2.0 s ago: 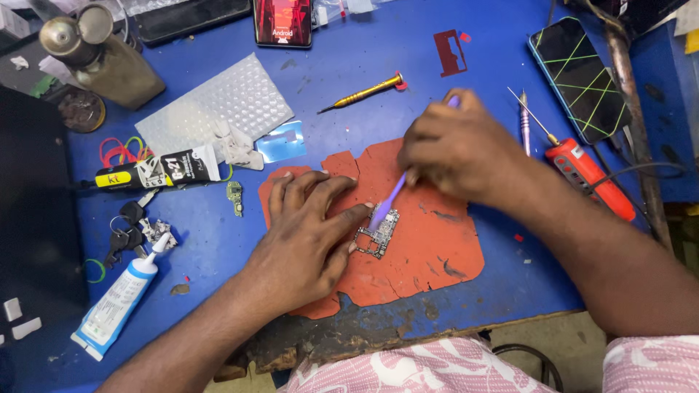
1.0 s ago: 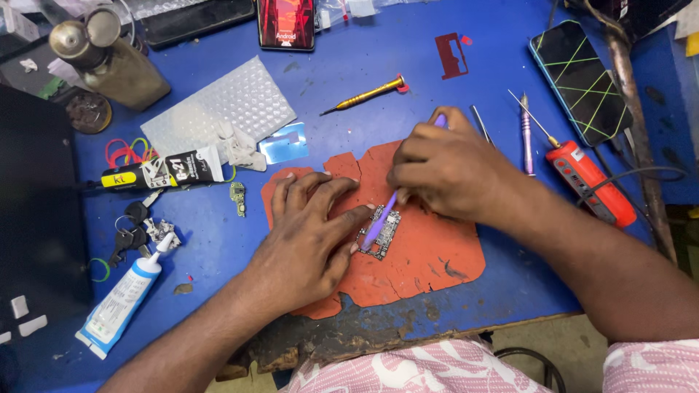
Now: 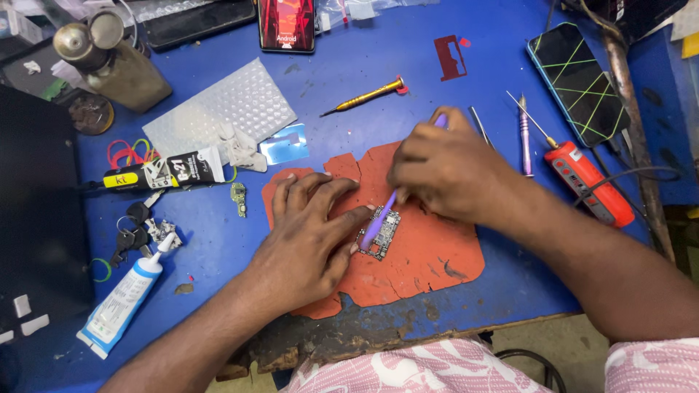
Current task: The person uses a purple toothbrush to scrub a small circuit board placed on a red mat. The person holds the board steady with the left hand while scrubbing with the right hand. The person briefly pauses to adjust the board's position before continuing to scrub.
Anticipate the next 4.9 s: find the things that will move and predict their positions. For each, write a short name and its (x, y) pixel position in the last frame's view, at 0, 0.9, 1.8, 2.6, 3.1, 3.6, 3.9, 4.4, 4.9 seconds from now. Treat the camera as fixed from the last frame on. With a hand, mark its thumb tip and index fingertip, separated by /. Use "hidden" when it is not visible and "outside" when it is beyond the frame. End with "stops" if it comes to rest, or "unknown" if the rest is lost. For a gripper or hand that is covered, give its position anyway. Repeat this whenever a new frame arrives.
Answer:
purple toothbrush: (392, 200) (406, 181) (396, 195) (404, 182) (399, 199) (404, 190) (395, 205) (413, 177) (401, 200)
right hand: (407, 194)/(400, 188) (418, 165)/(411, 164) (413, 189)/(409, 185) (425, 174)/(411, 167) (416, 195)/(411, 188) (418, 182)/(411, 178) (413, 199)/(404, 194) (425, 164)/(420, 161) (423, 195)/(411, 188)

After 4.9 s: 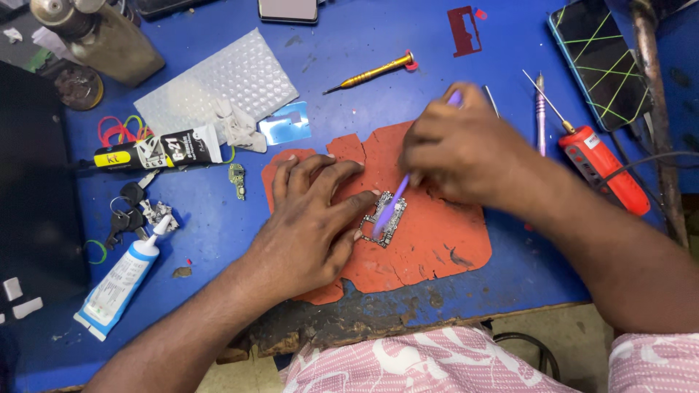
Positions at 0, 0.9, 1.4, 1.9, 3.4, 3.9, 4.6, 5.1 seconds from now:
purple toothbrush: (403, 184) (424, 160) (404, 194) (417, 179) (409, 176) (400, 180) (408, 165) (390, 194)
right hand: (426, 179)/(414, 172) (435, 152)/(433, 144) (427, 184)/(410, 179) (445, 173)/(424, 168) (437, 170)/(417, 163) (428, 178)/(408, 170) (424, 154)/(413, 153) (412, 193)/(396, 184)

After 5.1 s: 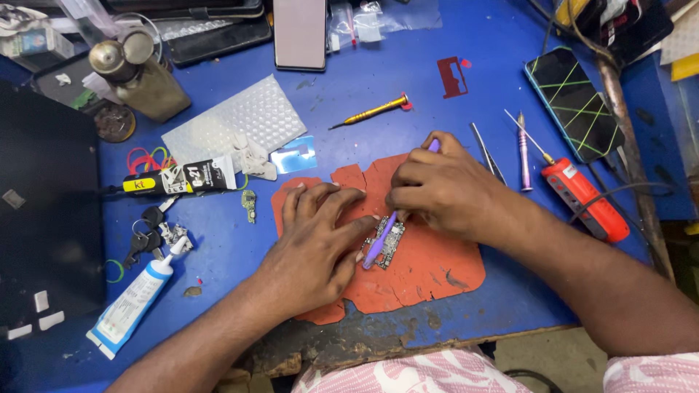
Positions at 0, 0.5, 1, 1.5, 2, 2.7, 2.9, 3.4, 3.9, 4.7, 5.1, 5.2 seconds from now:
purple toothbrush: (392, 218) (413, 184) (399, 211) (413, 192) (403, 208) (410, 190) (398, 208) (406, 193) (406, 204) (414, 194) (399, 223) (405, 216)
right hand: (412, 217)/(398, 208) (420, 179)/(422, 172) (423, 200)/(416, 198) (428, 185)/(426, 182) (425, 206)/(422, 202) (421, 185)/(423, 180) (420, 203)/(415, 197) (420, 186)/(420, 184) (421, 200)/(422, 196) (434, 188)/(428, 189) (423, 212)/(417, 205) (423, 214)/(419, 205)

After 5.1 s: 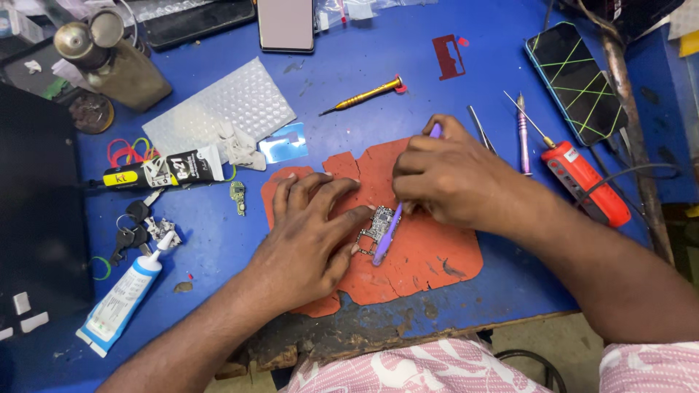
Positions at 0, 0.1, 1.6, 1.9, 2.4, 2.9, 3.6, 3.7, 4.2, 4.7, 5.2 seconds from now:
purple toothbrush: (398, 212) (403, 205) (406, 194) (414, 180) (400, 210) (415, 185) (398, 195) (393, 207) (403, 180) (394, 201) (405, 179)
right hand: (422, 199)/(416, 193) (422, 202)/(417, 192) (425, 188)/(424, 185) (425, 173)/(429, 169) (422, 201)/(417, 200) (435, 177)/(429, 174) (417, 190)/(414, 181) (412, 201)/(401, 193) (416, 167)/(420, 168) (409, 194)/(414, 192) (419, 167)/(422, 166)

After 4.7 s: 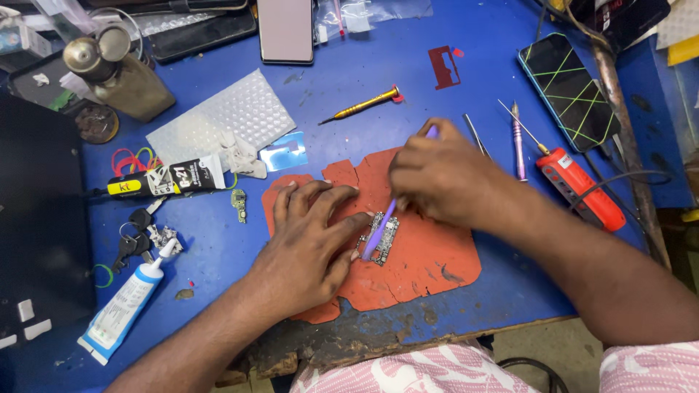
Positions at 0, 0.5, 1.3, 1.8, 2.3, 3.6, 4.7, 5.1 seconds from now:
purple toothbrush: (390, 209) (401, 186) (389, 211) (403, 186) (394, 198) (405, 182) (392, 205) (392, 209)
right hand: (405, 202)/(409, 199) (414, 175)/(416, 174) (411, 203)/(407, 201) (417, 179)/(418, 178) (412, 191)/(413, 189) (414, 173)/(417, 171) (411, 195)/(409, 198) (415, 202)/(410, 199)

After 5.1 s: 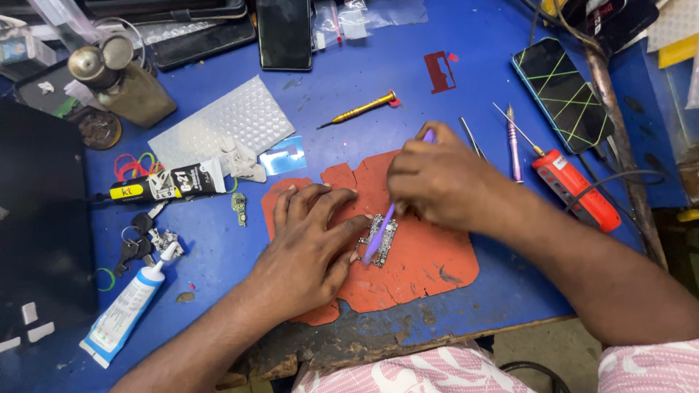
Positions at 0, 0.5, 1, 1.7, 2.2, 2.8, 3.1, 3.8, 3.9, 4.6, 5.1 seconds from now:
purple toothbrush: (390, 213) (406, 182) (389, 216) (388, 215) (404, 187) (392, 207) (389, 214) (393, 204) (398, 194) (393, 196) (386, 215)
right hand: (412, 206)/(407, 204) (417, 173)/(421, 170) (406, 209)/(408, 206) (406, 210)/(410, 206) (413, 177)/(418, 175) (407, 202)/(410, 195) (406, 205)/(406, 206) (410, 200)/(412, 198) (408, 186)/(413, 184) (412, 184)/(410, 190) (401, 209)/(403, 206)

